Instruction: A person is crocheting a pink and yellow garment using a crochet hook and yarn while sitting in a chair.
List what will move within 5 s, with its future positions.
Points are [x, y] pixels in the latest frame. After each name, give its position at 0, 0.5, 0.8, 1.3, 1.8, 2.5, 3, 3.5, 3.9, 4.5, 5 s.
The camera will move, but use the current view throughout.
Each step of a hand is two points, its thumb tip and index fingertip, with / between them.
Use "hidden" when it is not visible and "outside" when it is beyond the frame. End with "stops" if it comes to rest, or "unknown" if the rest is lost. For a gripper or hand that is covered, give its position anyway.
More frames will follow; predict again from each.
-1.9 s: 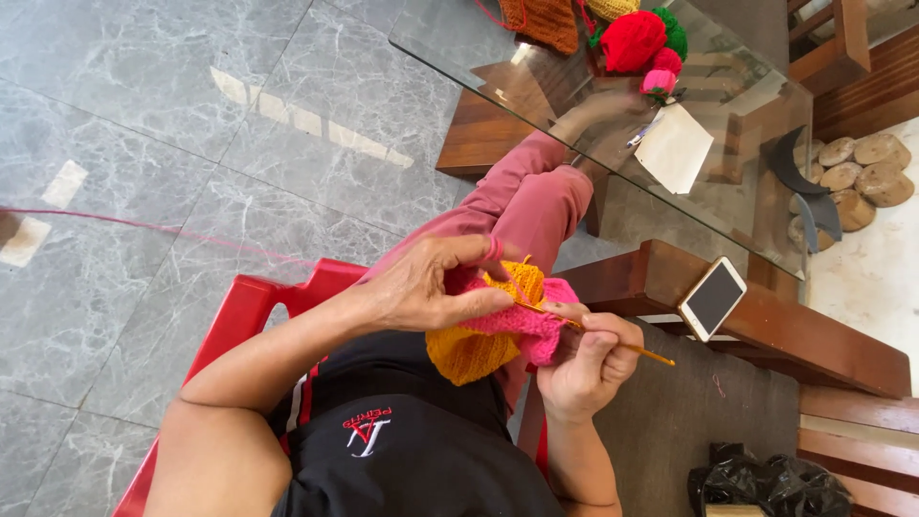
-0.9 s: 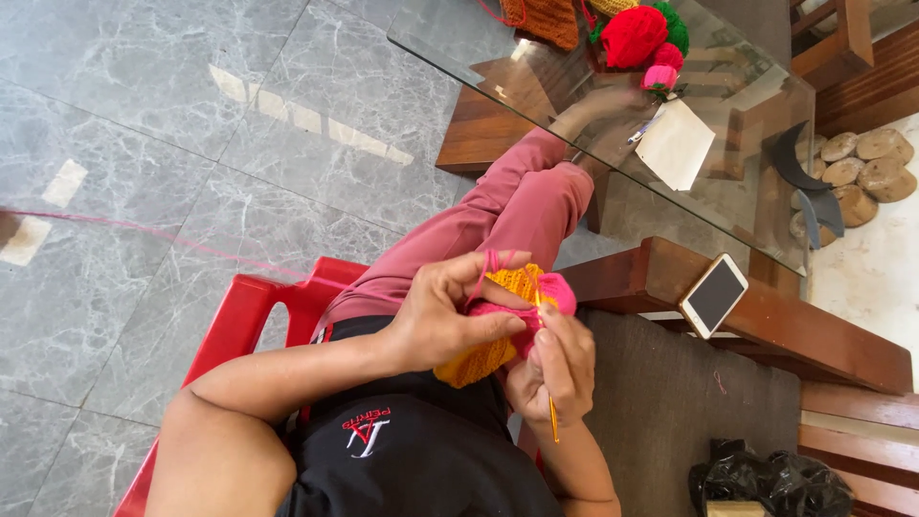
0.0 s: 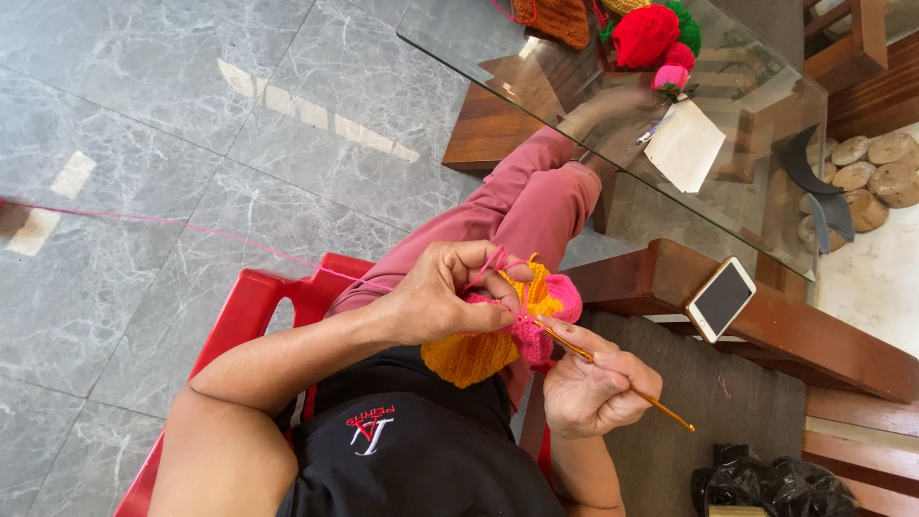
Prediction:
pink and yellow crocheted garment: [495, 327] [497, 327] [498, 328] [489, 325] [498, 326] [498, 325] [489, 326] [488, 328] [472, 330] [496, 329] [482, 274]
gold crochet hook: [610, 372] [611, 379] [583, 340] [581, 335] [589, 339] [568, 358] [592, 383] [604, 372] [593, 371] [576, 337] [511, 157]
left hand: [515, 314]/[531, 279] [512, 315]/[519, 284] [521, 333]/[527, 287] [479, 244]/[470, 254] [511, 380]/[515, 201] [524, 344]/[515, 202] [513, 328]/[537, 223] [511, 336]/[548, 248] [477, 332]/[539, 277] [518, 318]/[514, 312] [452, 187]/[456, 195]
right hand: [621, 381]/[611, 359] [618, 392]/[611, 367] [598, 354]/[578, 339] [605, 332]/[578, 333] [608, 344]/[584, 333] [571, 365]/[559, 354] [596, 393]/[588, 371] [612, 375]/[598, 359] [596, 380]/[579, 364] [568, 332]/[557, 316] [543, 340]/[553, 330]

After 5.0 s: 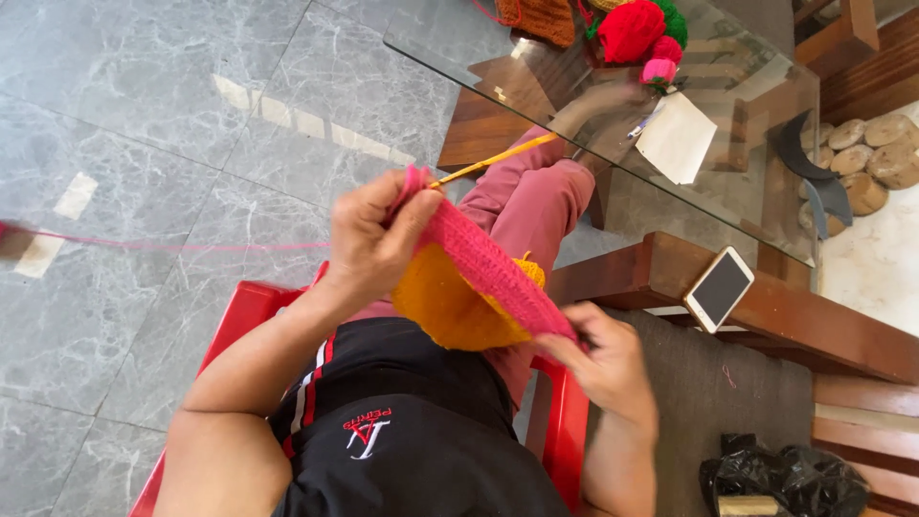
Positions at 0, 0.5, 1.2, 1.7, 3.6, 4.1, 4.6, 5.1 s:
pink and yellow crocheted garment: [471, 276] [509, 280] [489, 287] [502, 288] [498, 284] [521, 278] [538, 272] [535, 275]
gold crochet hook: [492, 159] [470, 185] [448, 190] [447, 183] [453, 181] [503, 172] [518, 182] [517, 187]
left hand: [436, 191]/[440, 199] [447, 206]/[445, 220] [427, 212]/[422, 226] [426, 207]/[423, 223] [432, 205]/[426, 225] [464, 198]/[465, 207] [487, 208]/[486, 212] [485, 212]/[483, 216]
right hand: [536, 338]/[546, 328] [593, 263]/[620, 233] [560, 252]/[547, 252] [589, 285]/[605, 262] unknown

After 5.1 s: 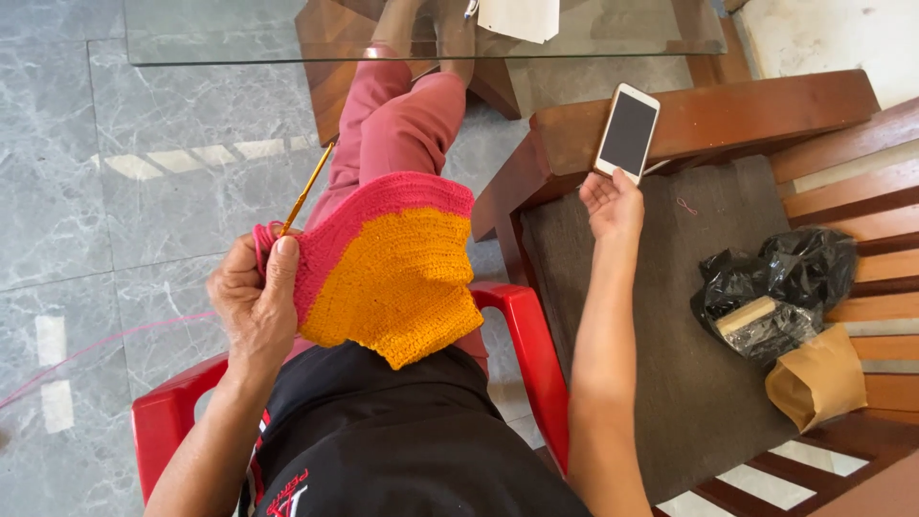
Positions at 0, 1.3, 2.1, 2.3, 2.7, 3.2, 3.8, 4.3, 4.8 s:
pink and yellow crocheted garment: [388, 267] [363, 332] [337, 363] [327, 370] [334, 363] [319, 361] [314, 370] [323, 366] [351, 339]
gold crochet hook: [307, 188] [368, 288] [423, 275] [425, 271] [425, 279] [363, 349] [422, 343] [364, 288] [417, 278]
left hand: [285, 237]/[290, 239] [330, 296]/[264, 232] [339, 337]/[298, 245] [319, 339]/[285, 260] [333, 322]/[316, 262] [302, 304]/[271, 261] [302, 324]/[280, 285] [315, 312]/[294, 272] [266, 291]/[251, 274]
right hand: [618, 167]/[605, 177] [338, 299]/[319, 288] [444, 269]/[427, 268] [446, 259]/[430, 266] [438, 273]/[427, 275] [335, 336]/[333, 318] [425, 359]/[413, 316] [361, 288]/[357, 281] [430, 261]/[420, 270]

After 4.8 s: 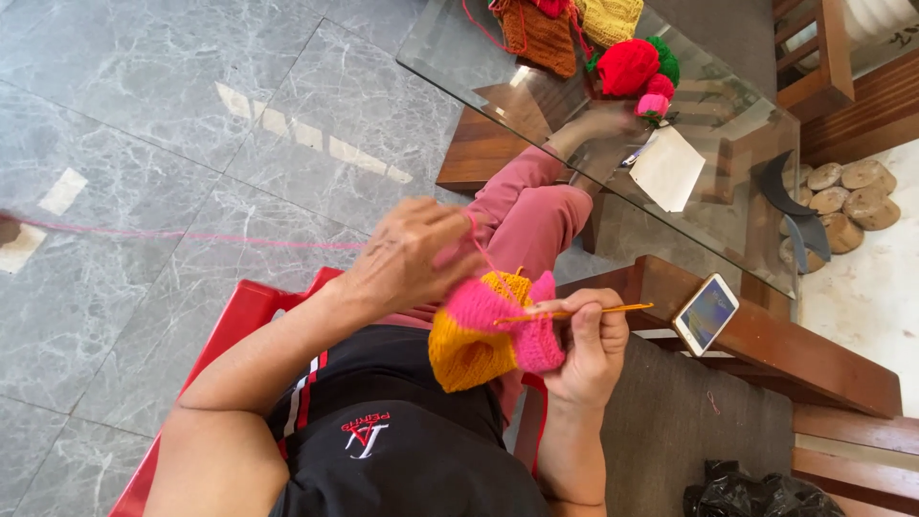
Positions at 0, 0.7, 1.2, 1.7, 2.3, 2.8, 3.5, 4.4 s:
pink and yellow crocheted garment: [491, 329] [488, 328] [486, 329] [484, 331] [488, 331] [482, 331] [475, 329] [466, 336]
gold crochet hook: [574, 313] [546, 343] [583, 338] [597, 346] [569, 337] [543, 327] [578, 361] [594, 336]
left hand: [486, 257]/[479, 240] [516, 309]/[496, 209] [507, 314]/[511, 215] [499, 309]/[516, 228] [522, 322]/[523, 228] [513, 311]/[513, 218] [494, 298]/[510, 250] [489, 318]/[513, 274]
right hand: [599, 307]/[576, 310] [534, 323]/[532, 320] [586, 340]/[562, 321] [615, 356]/[595, 340] [564, 338]/[553, 322] [538, 338]/[534, 315] [576, 367]/[577, 344] [609, 342]/[585, 329]

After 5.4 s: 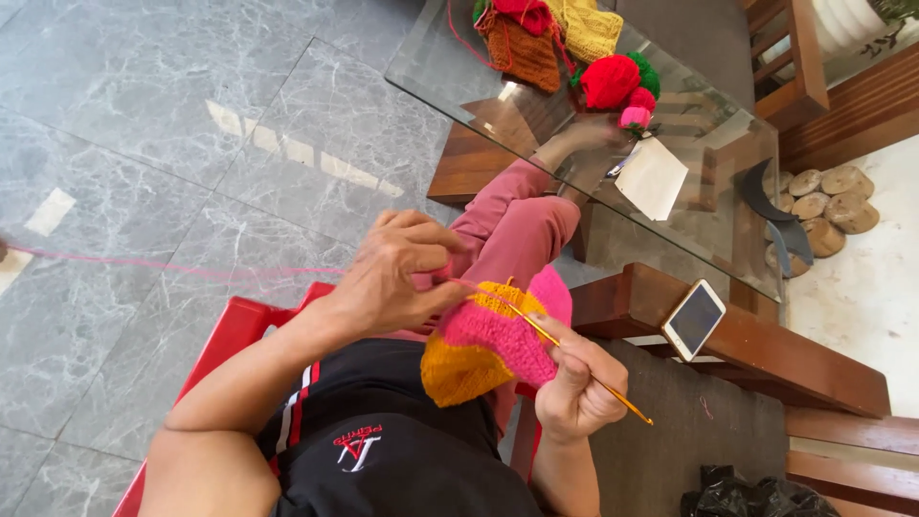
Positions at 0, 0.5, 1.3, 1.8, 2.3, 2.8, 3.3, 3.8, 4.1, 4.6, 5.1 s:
pink and yellow crocheted garment: [491, 335] [493, 340] [478, 345] [476, 342] [469, 335] [469, 341] [481, 337] [477, 352] [473, 342] [466, 345] [460, 347]
gold crochet hook: [577, 362] [574, 370] [584, 327] [560, 364] [529, 365] [545, 347] [569, 328] [568, 341] [537, 370] [557, 367] [574, 382]
left hand: [477, 293]/[430, 290] [482, 340]/[503, 245] [498, 335]/[510, 239] [480, 312]/[501, 246] [491, 320]/[498, 244] [496, 325]/[505, 276] [479, 294]/[450, 304] [473, 343]/[503, 278] [501, 336]/[498, 256] [493, 331]/[506, 260] [486, 322]/[504, 277]
right hand: [578, 360]/[566, 346] [569, 370]/[568, 348] [611, 330]/[589, 322] [553, 359]/[540, 342] [510, 366]/[516, 347] [551, 352]/[537, 336] [587, 328]/[569, 327] [581, 346]/[563, 338] [529, 368]/[527, 347] [551, 367]/[547, 340] [578, 386]/[573, 361]

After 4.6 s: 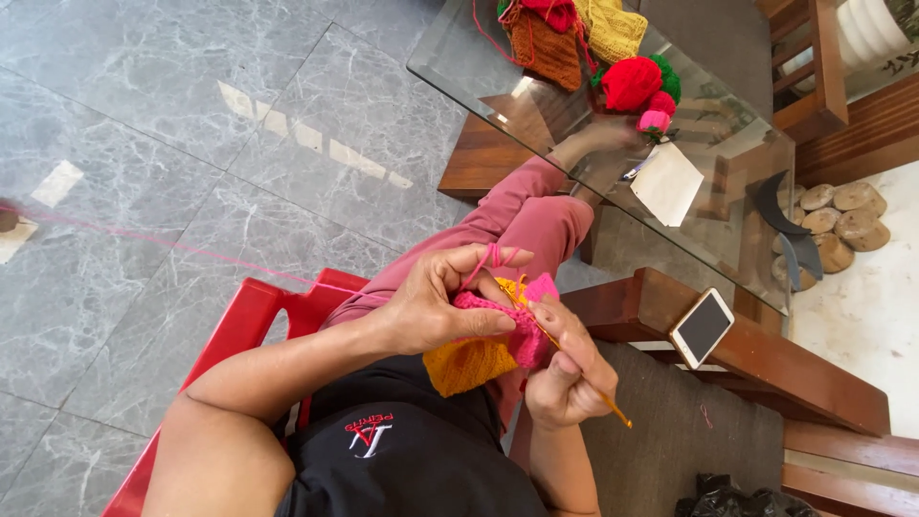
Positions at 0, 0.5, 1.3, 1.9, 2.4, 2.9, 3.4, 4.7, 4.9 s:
gold crochet hook: [576, 365] [592, 380] [585, 327] [567, 345] [565, 353] [567, 364] [588, 380] [586, 331] [561, 320]
left hand: [514, 325]/[530, 254] [507, 315]/[527, 271] [489, 293]/[484, 284] [477, 258]/[459, 275] [519, 323]/[507, 211] [510, 333]/[524, 233] [504, 324]/[532, 249] [509, 314]/[529, 266] [519, 321]/[537, 273]
right hand: [570, 364]/[566, 337] [596, 385]/[592, 359] [610, 319]/[590, 316] [589, 334]/[569, 334] [566, 356]/[562, 349] [553, 357]/[547, 345] [586, 383]/[584, 368] [602, 336]/[585, 325] [575, 326]/[559, 318]

